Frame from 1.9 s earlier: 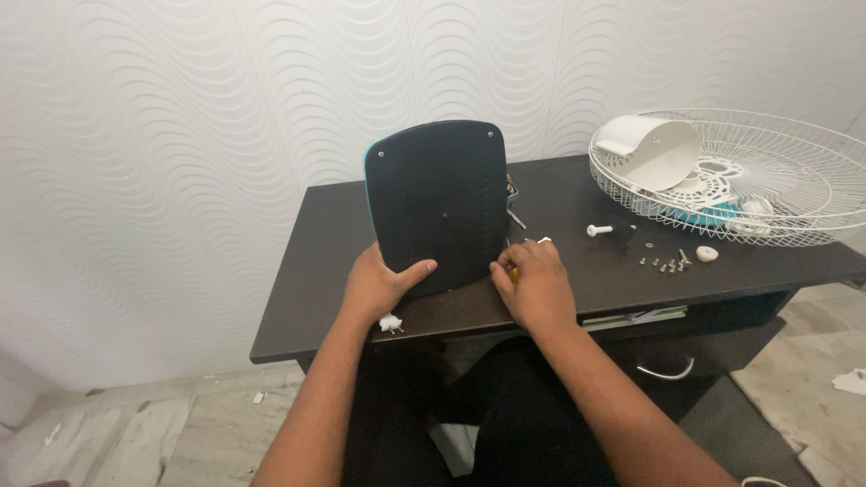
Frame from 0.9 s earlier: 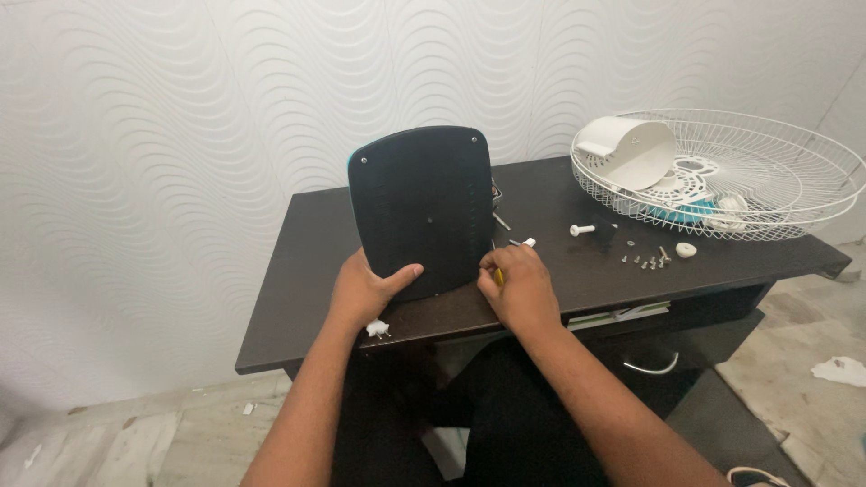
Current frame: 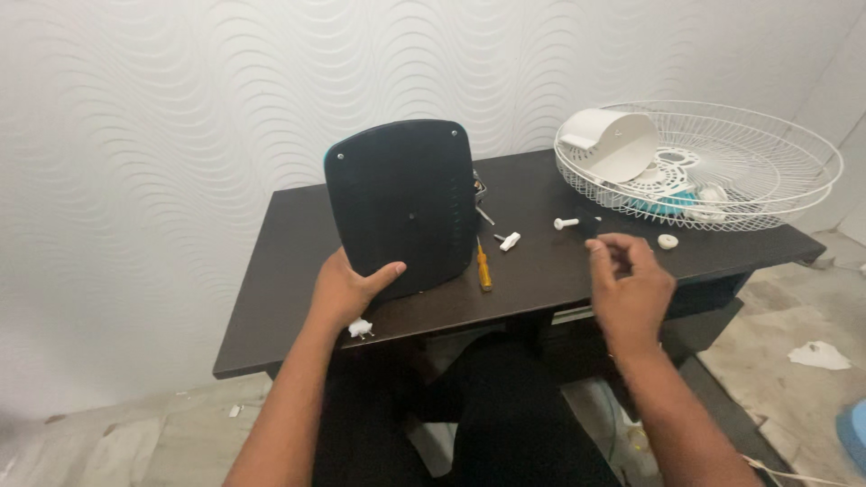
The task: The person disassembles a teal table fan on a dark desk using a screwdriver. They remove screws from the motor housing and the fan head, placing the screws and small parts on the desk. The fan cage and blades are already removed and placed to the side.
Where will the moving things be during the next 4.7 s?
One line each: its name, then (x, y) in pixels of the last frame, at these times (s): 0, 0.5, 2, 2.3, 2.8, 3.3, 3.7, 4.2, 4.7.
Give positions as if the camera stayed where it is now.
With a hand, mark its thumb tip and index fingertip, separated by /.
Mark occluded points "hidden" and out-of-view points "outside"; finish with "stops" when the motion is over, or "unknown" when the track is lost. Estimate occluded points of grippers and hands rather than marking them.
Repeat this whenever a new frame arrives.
yellow-handled screwdriver: (483, 266) (483, 266) (444, 331) (403, 321) (398, 327) (406, 333) (409, 333) (399, 315) (399, 314)
left hand: (404, 270)/(362, 243) (402, 271)/(363, 247) (395, 260)/(378, 257) (398, 263)/(380, 271) (400, 258)/(382, 264) (400, 258)/(385, 262) (404, 259)/(382, 267) (403, 261)/(384, 263) (403, 260)/(385, 260)
right hand: (594, 244)/(602, 241) (635, 249)/(634, 242) (466, 327)/(465, 340) (408, 332)/(410, 326) (410, 325)/(393, 331) (420, 324)/(393, 329) (422, 323)/(397, 324) (403, 323)/(406, 325) (404, 322)/(405, 324)

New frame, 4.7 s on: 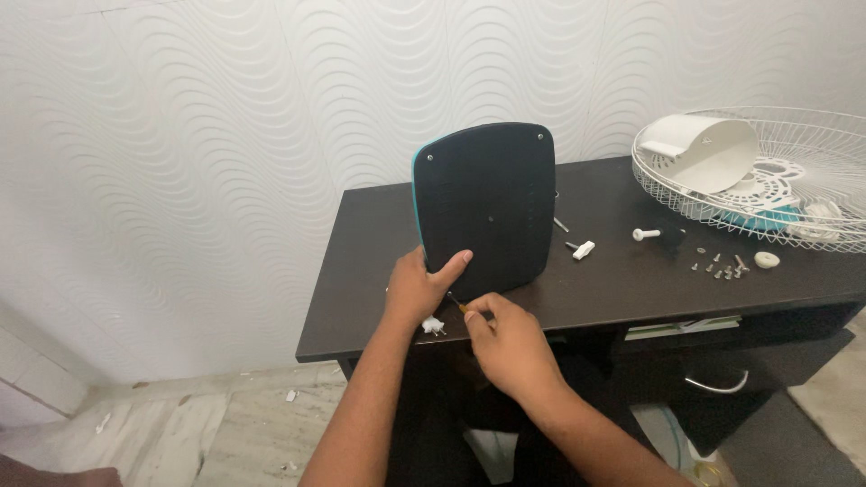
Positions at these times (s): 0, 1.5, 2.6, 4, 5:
yellow-handled screwdriver: (465, 308) (458, 303) (462, 308) (446, 300) (445, 306)
right hand: (471, 317)/(470, 319) (463, 325)/(468, 320) (466, 331)/(469, 312) (450, 304)/(462, 302) (451, 308)/(459, 299)

